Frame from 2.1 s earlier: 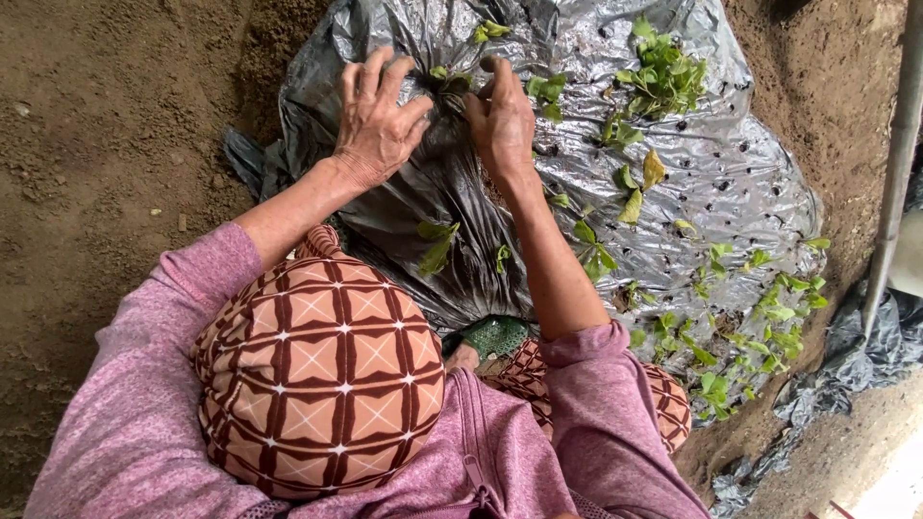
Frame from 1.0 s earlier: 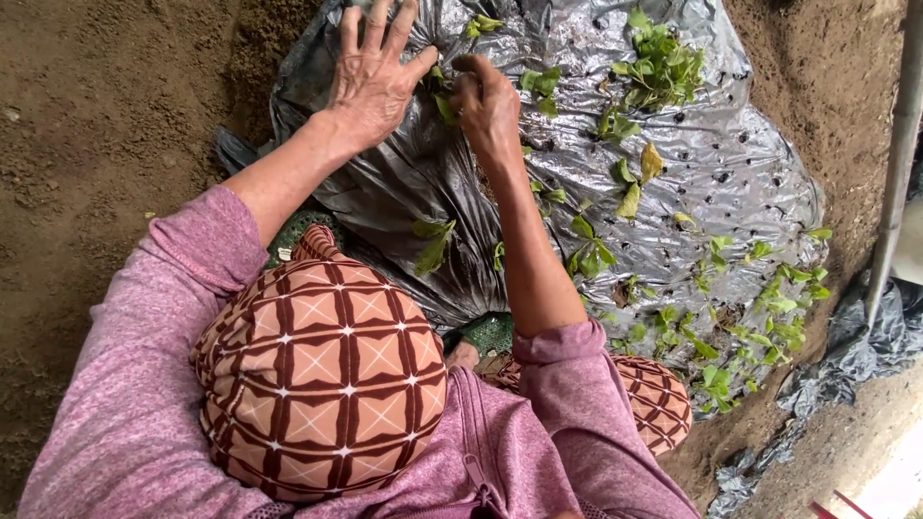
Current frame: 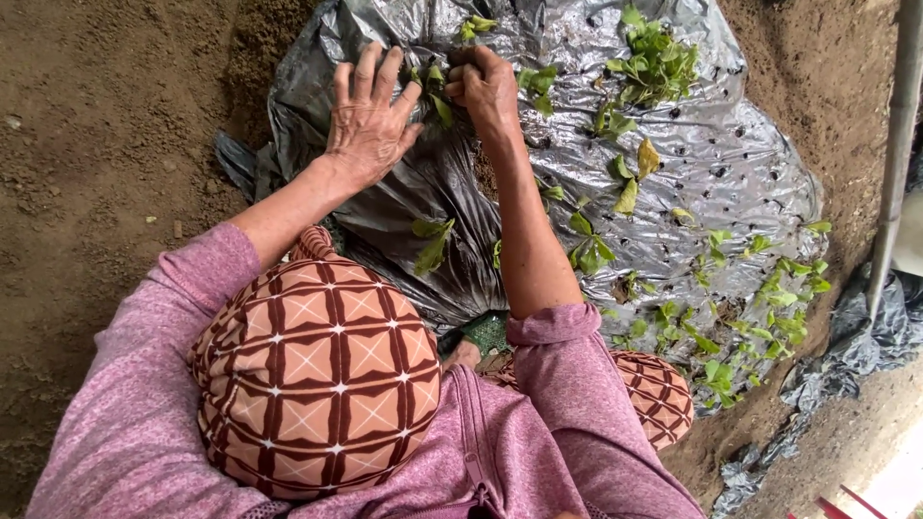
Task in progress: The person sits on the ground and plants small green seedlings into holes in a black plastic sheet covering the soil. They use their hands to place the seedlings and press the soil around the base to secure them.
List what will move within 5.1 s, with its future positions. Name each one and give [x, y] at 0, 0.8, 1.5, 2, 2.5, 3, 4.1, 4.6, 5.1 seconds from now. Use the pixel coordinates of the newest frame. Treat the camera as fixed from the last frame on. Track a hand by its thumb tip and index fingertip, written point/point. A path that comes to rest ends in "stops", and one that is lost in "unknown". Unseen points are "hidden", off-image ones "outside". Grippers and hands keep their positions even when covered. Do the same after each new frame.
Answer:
broad-leaved green seedling: [433, 241] [433, 241] [433, 241] [433, 241] [433, 241] [433, 241] [447, 252] [481, 222] [490, 221]
left hand: [418, 125]/[414, 86] [398, 168]/[398, 117] [398, 174]/[402, 123] [389, 184]/[391, 136] [333, 149]/[315, 148] [311, 145]/[302, 143] [447, 234]/[447, 240] [438, 211]/[441, 208] [430, 220]/[431, 219]
right hand: [468, 66]/[454, 54] [500, 107]/[484, 91] [430, 133]/[419, 107] [521, 137]/[518, 116] [428, 148]/[408, 134] [424, 136]/[409, 120] [461, 247]/[461, 220] [487, 224]/[495, 214] [486, 220]/[484, 223]

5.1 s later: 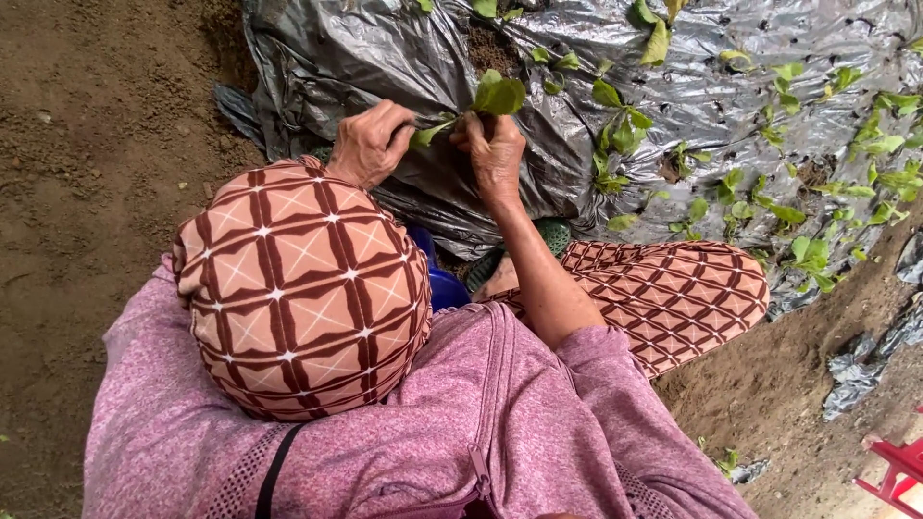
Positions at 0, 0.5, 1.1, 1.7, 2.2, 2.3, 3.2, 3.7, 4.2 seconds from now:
broad-leaved green seedling: [473, 111] [469, 113] [469, 113] [469, 120] [469, 130] [469, 130] [463, 72] [465, 64] [470, 79]
left hand: [412, 127]/[412, 126] [424, 146]/[444, 128] [428, 145]/[440, 132] [414, 148]/[439, 127] [376, 98]/[382, 105] [404, 106]/[405, 107] [437, 113]/[445, 112] stops
right hand: [468, 111]/[468, 117] [467, 118]/[468, 122] [465, 121]/[467, 126] [472, 134]/[473, 119] [529, 122]/[522, 110] [510, 122]/[498, 113] [479, 122]/[470, 116] [466, 95]/[476, 94] [477, 104]/[480, 100]

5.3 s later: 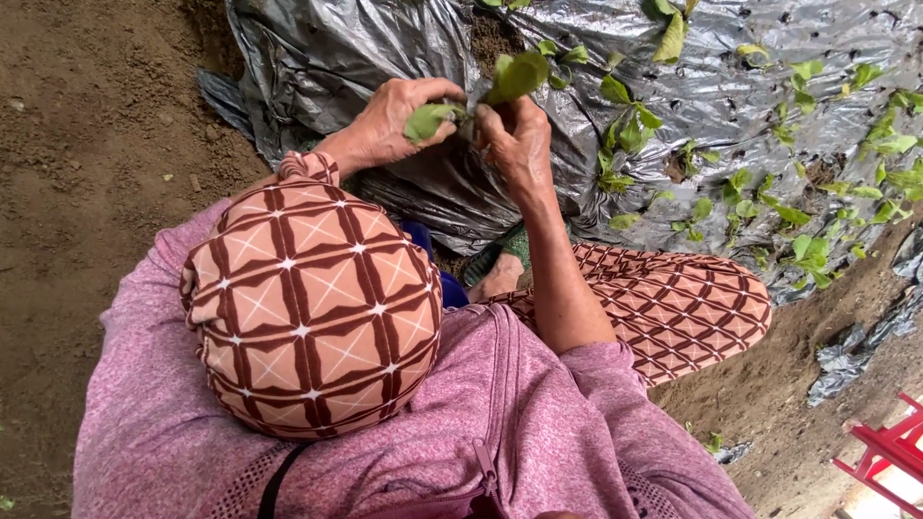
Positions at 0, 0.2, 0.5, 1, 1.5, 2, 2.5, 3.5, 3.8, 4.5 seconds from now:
broad-leaved green seedling: [476, 98] [465, 101] [420, 60] [381, 55] [375, 57] [391, 63] [407, 76] [428, 84] [436, 86] [455, 111]
left hand: [455, 124]/[462, 107] [455, 117]/[459, 115] [444, 100]/[445, 97] [421, 92]/[423, 91] [420, 94]/[419, 89] [428, 103]/[429, 91] [440, 116]/[445, 116] [440, 110]/[453, 100] [452, 108]/[448, 100] [448, 107]/[453, 100]
right hand: [484, 107]/[485, 107] [467, 108]/[464, 108] [474, 134]/[464, 124] [460, 145]/[451, 116] [446, 153]/[457, 106] [450, 147]/[457, 133] [456, 147]/[466, 147] [484, 124]/[478, 126] stops

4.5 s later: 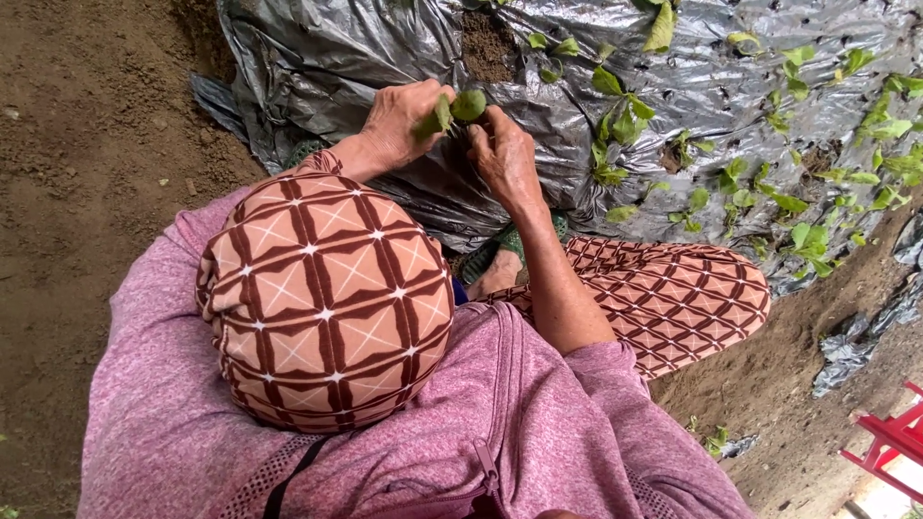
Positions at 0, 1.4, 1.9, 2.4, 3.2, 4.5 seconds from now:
broad-leaved green seedling: [448, 112] [445, 134] [443, 129] [437, 136] stops
left hand: [441, 109]/[446, 101] [421, 112]/[442, 99] [434, 154]/[446, 128] [440, 156]/[446, 123] [427, 165]/[444, 125] unknown
right hand: [475, 128]/[470, 122] [470, 114]/[471, 116] [469, 111]/[464, 103] [496, 115]/[495, 104] [464, 141]/[452, 149] [550, 183]/[541, 176]

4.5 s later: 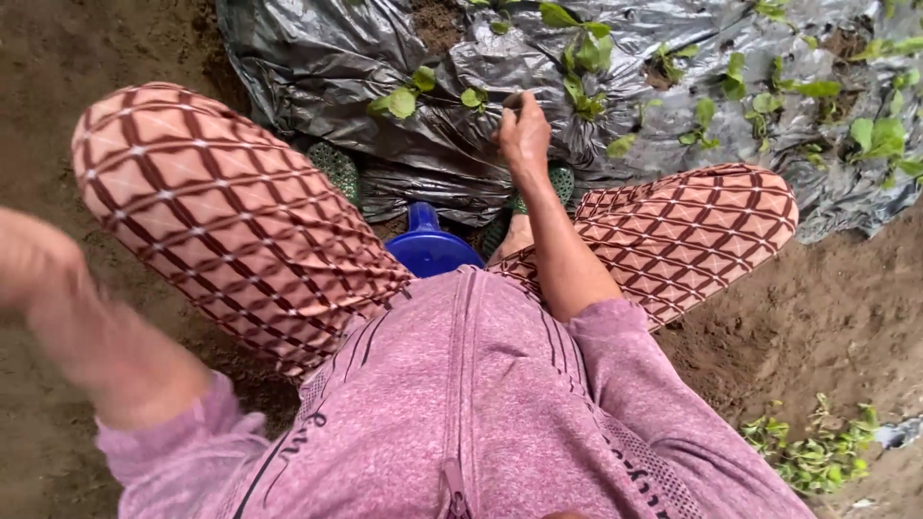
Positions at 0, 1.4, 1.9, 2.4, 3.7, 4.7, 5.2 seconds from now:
right hand: [511, 107]/[502, 104] [477, 31]/[460, 25] [459, 14]/[452, 11] [394, 8]/[388, 17] [381, 25]/[381, 29] [340, 3]/[331, 11] [336, 27]/[339, 39]

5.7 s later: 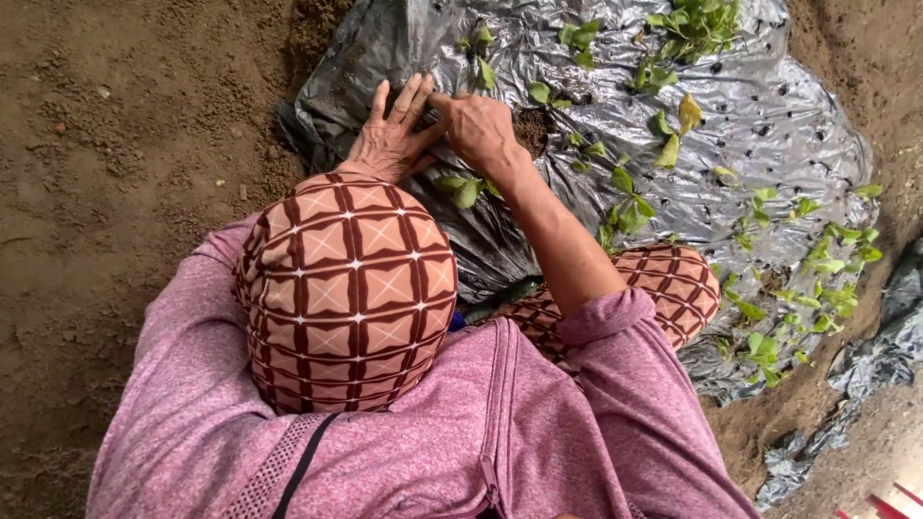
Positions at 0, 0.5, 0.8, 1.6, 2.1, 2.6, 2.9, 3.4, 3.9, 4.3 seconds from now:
left hand: [441, 158]/[459, 112] [441, 156]/[458, 112] [439, 154]/[454, 114] [437, 155]/[451, 113] [436, 160]/[448, 113] [430, 157]/[443, 124] [436, 156]/[443, 119] [436, 157]/[448, 118] [428, 156]/[450, 121] [421, 129]/[422, 100]
right hand: [456, 104]/[441, 105] [449, 112]/[446, 114] [453, 121]/[440, 109] [454, 128]/[434, 111] [444, 128]/[456, 141] [431, 125]/[435, 126] [437, 121]/[438, 124] [441, 121]/[437, 120] [457, 122]/[445, 114] [700, 56]/[697, 65]

